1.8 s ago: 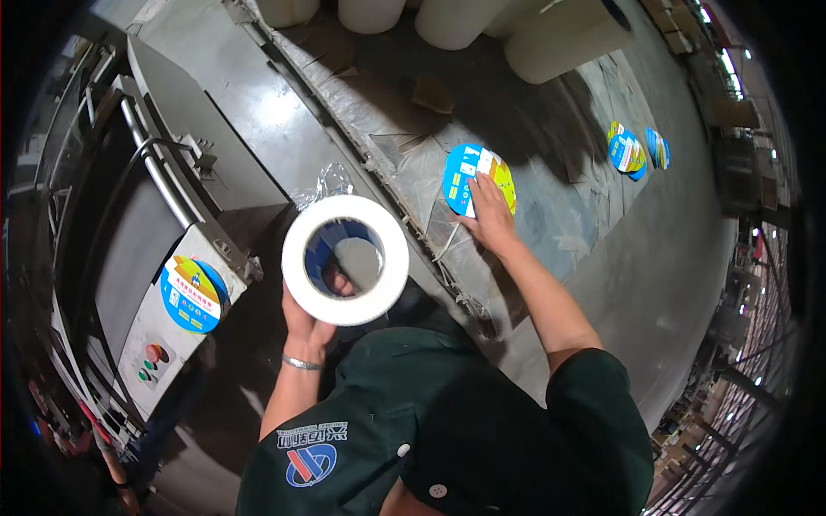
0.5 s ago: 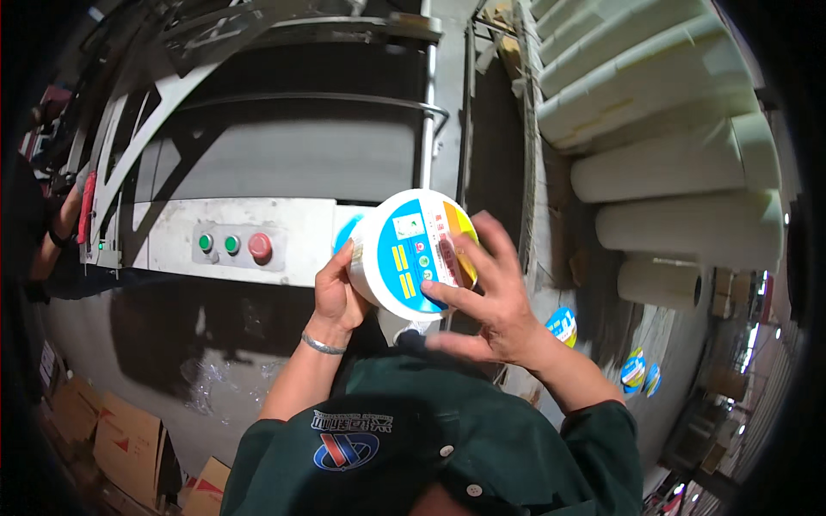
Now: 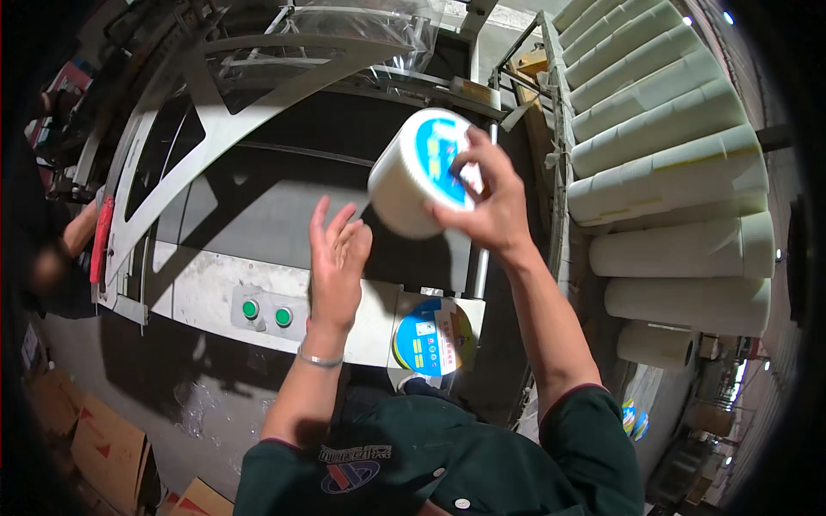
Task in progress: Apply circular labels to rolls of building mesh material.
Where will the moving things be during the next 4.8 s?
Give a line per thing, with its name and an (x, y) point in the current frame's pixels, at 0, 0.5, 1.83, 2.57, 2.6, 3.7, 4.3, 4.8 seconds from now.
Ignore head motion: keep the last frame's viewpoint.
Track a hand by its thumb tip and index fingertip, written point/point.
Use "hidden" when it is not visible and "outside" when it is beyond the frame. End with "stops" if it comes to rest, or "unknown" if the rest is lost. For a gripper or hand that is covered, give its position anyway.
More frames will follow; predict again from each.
white mesh roll: (421, 173) (438, 91) (659, 403) hidden hidden hidden hidden hidden
white mesh roll: (681, 348) (681, 348) (592, 430) (540, 403) (539, 402) (523, 388) (445, 179) (410, 96)
round blue and yellow label: (447, 161) (420, 85) hidden hidden hidden hidden hidden hidden
round blue and yellow label: hidden hidden hidden (567, 400) (566, 400) (542, 397) (467, 159) (405, 89)
left hand: (358, 235)/(326, 205) (336, 290)/(307, 246) (622, 428)/(625, 399) (513, 381)/(521, 383) (512, 379)/(521, 381) (476, 366)/(504, 362) (303, 245)/(358, 216) (283, 265)/(312, 230)
right hand: (430, 206)/(450, 167) (379, 104)/(412, 90) (620, 447)/(623, 428) (550, 411)/(558, 406) (549, 410)/(556, 407) (510, 433)/(521, 418) (437, 203)/(460, 163) (365, 104)/(390, 82)

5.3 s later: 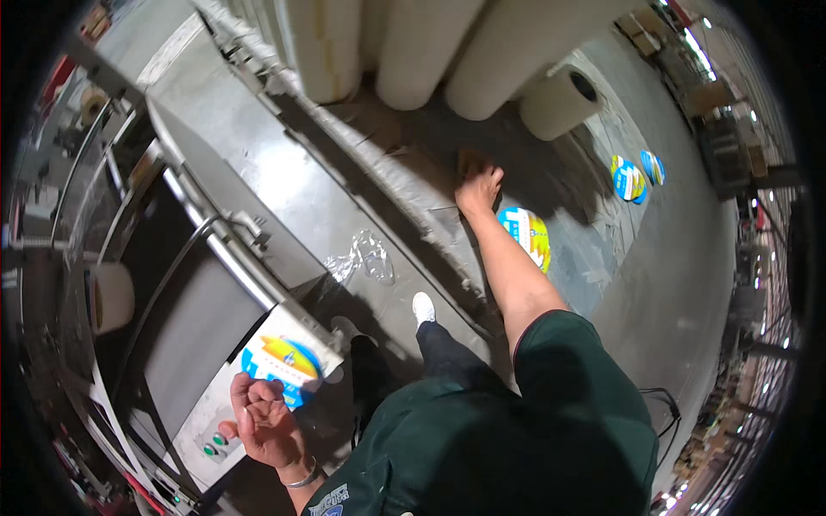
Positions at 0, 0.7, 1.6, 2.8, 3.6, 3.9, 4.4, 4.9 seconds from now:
white mesh roll: (570, 97) (555, 111) (465, 298) (236, 391) (102, 260) (109, 280) stops
white mesh roll: (543, 116) (543, 116) (543, 116) (543, 116) (543, 116) (543, 116) (547, 105) (524, 254)
round blue and yellow label: hidden (610, 205) (536, 234) (194, 429) (84, 263) (77, 277) hidden hidden
left hand: (235, 409)/(240, 365) (581, 244)/(582, 208) (436, 299)/(461, 295) (174, 415)/(200, 384) (153, 434)/(154, 412) (168, 410)/(168, 387) (356, 314)/(351, 301) (557, 245)/(545, 192)
right hand: (468, 176)/(473, 160) (591, 104)/(589, 104) (534, 257)/(535, 239) (250, 462)/(188, 435) (88, 292)/(93, 242) (101, 258)/(103, 213) (540, 109)/(551, 94) (583, 228)/(558, 207)

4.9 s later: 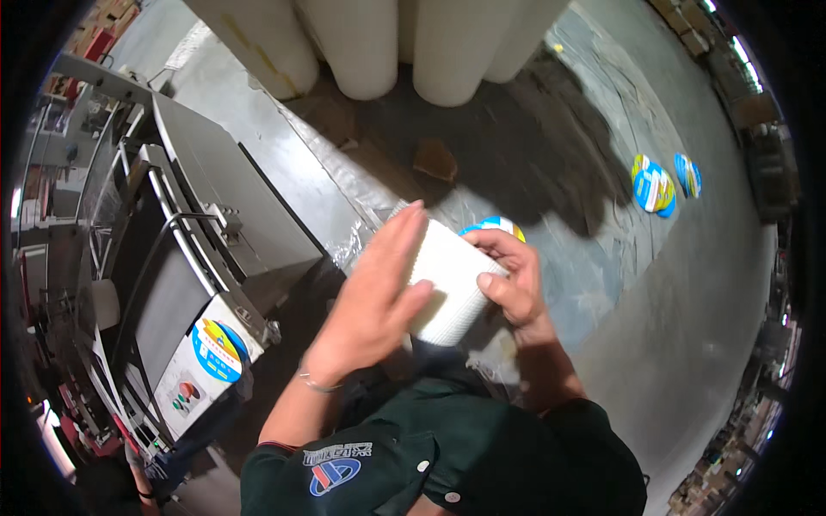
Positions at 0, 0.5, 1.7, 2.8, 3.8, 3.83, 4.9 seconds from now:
white mesh roll: (445, 281) (389, 356) (183, 368) (88, 255) (57, 315) (57, 315) hidden
round blue and yellow label: hidden (481, 264) (120, 411) (75, 259) hidden hidden hidden
left hand: (419, 295)/(412, 221) (314, 332)/(357, 324) (144, 380)/(165, 352) (112, 391)/(115, 369) (133, 387)/(134, 372) (134, 386)/(134, 371) (276, 348)/(310, 330)
right hand: (482, 273)/(459, 235) (430, 294)/(435, 267) (178, 426)/(147, 400) (93, 273)/(86, 243) unknown

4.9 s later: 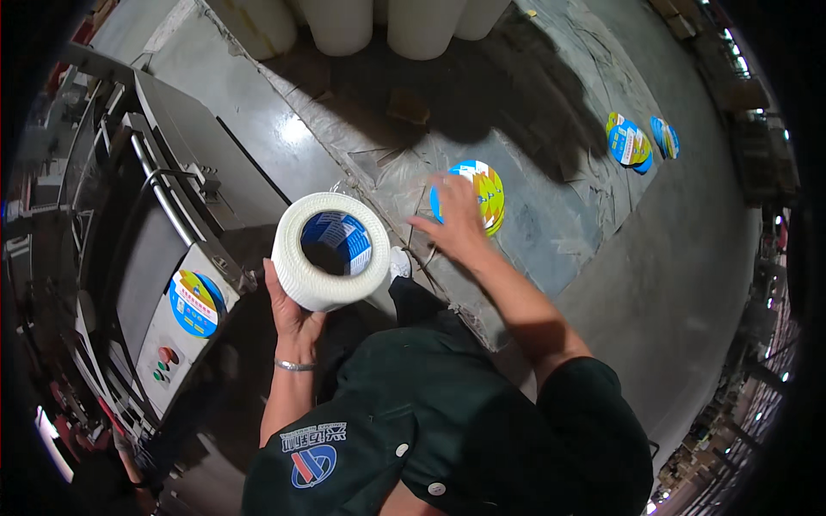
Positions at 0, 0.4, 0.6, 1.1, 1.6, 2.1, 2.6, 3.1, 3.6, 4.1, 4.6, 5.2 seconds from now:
white mesh roll: (330, 252) (309, 268) (279, 277) (153, 330) (58, 244) (62, 218) (53, 249) (53, 249) hidden hidden hidden hidden
white mesh roll: hidden hidden hidden hidden hidden hidden hidden (344, 233) (321, 261) (295, 264) (197, 300) (89, 242)
round blue and yellow label: hidden (447, 209) (376, 216) (142, 333) (53, 236) (56, 221) (38, 240) hidden hidden hidden hidden hidden
round blue and yellow label: hidden hidden hidden hidden hidden hidden hidden hidden (451, 202) (415, 206) (121, 337) (51, 274)
left hand: (253, 268)/(289, 246) (243, 278)/(278, 257) (218, 294)/(250, 270) (128, 333)/(147, 299) (95, 370)/(100, 338) (97, 352)/(101, 328) (111, 326)/(114, 305) (128, 327)/(103, 166) (245, 270)/(277, 254) (212, 287)/(242, 271) (131, 333)/(155, 297) (86, 350)/(90, 314)
right hand: (416, 217)/(423, 188) (458, 242)/(448, 222) (399, 251)/(372, 227) (162, 383)/(129, 348) (70, 245)/(62, 218) (62, 242)/(64, 200) unknown

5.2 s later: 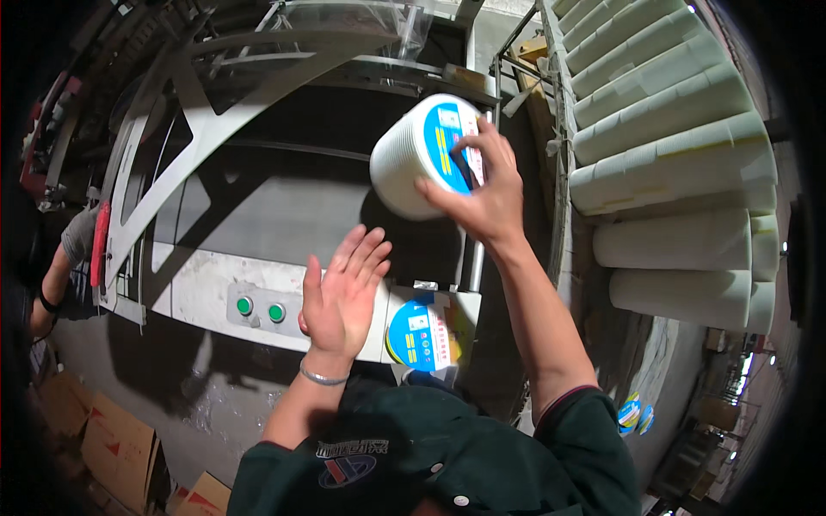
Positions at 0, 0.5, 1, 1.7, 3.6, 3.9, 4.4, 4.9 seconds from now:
white mesh roll: (427, 156) (412, 95) (363, 98) (363, 98) hidden hidden hidden hidden
white mesh roll: (736, 302) (736, 302) (736, 302) (560, 412) (399, 300) (398, 95) (365, 74) (500, 141)
round blue and yellow label: (454, 147) (413, 74) (443, 87) hidden hidden hidden hidden hidden
round blue and yellow label: hidden hidden hidden hidden (411, 324) (396, 74) (355, 60) (497, 117)
left hand: (297, 257)/(359, 231) (282, 288)/(316, 252) (361, 323)/(388, 298) (633, 445)/(644, 390) (302, 278)/(369, 263) (339, 292)/(318, 246) (330, 299)/(328, 265) (488, 371)/(486, 356)
right hand: (426, 189)/(455, 152) (365, 99)/(408, 68) (745, 259)/(759, 257) (650, 427)/(634, 426) (406, 375)/(419, 325) (376, 110)/(417, 83) (333, 84)/(375, 61) (720, 299)/(724, 305)

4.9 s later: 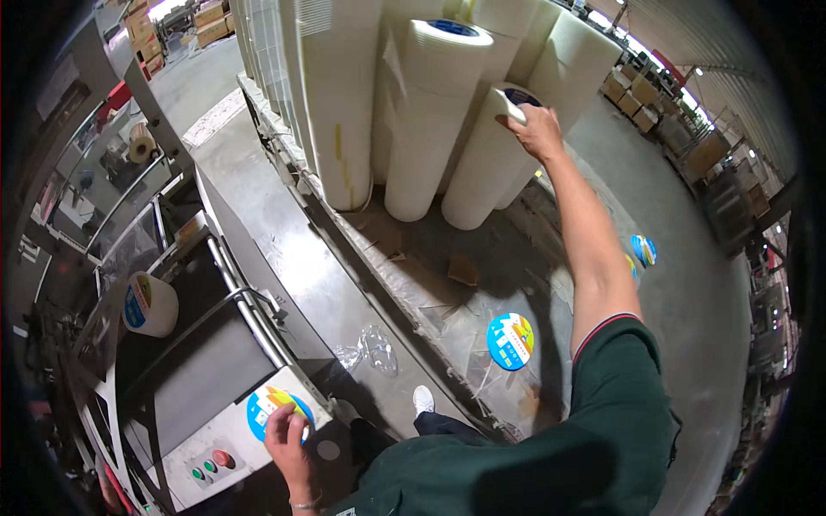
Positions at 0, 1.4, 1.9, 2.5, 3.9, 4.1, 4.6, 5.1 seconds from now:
white mesh roll: (512, 116) (440, 381) (382, 391) (243, 413) (162, 316) stops
white mesh roll: (496, 151) (496, 151) (496, 151) (496, 151) (485, 143) (454, 265) (435, 381) (427, 371)
round blue and yellow label: hidden (519, 343) (382, 394) (207, 426) (155, 300) (155, 300) hidden hidden
left hand: (308, 413)/(304, 403) (399, 388)/(417, 375) (325, 418)/(351, 393) (186, 444)/(213, 406) (340, 392)/(342, 371) (438, 321)/(423, 282) (390, 382)/(421, 357) (398, 381)/(408, 380)
right hand: (505, 107)/(523, 103) (514, 360)/(514, 353) (408, 414)/(392, 407) (238, 457)/(204, 427) (477, 155)/(486, 143) (493, 255)/(487, 234) (480, 326)/(461, 332) (507, 363)/(507, 354)

